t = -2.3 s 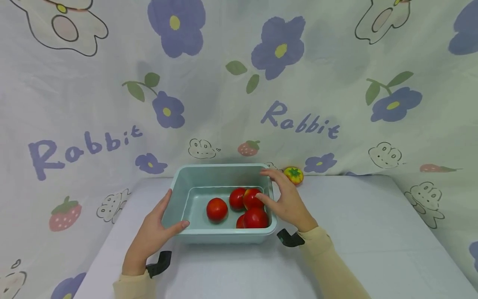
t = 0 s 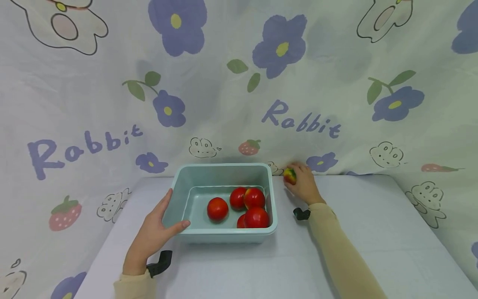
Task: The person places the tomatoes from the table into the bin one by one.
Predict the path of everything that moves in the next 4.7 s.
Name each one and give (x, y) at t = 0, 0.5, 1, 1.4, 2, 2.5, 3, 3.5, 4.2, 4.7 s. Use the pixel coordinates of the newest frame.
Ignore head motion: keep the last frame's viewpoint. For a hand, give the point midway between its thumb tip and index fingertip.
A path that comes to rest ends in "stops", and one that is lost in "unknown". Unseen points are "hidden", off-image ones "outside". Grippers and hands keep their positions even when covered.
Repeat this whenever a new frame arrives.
yellow-red tomato with green stem: (291, 175) (291, 175) (292, 176) (291, 176) (290, 177) (290, 177) (286, 177) (277, 182) (259, 194) (244, 202)
right hand: (279, 175) (280, 176) (280, 176) (279, 177) (279, 178) (279, 178) (276, 179) (266, 185) (249, 199) (234, 208)

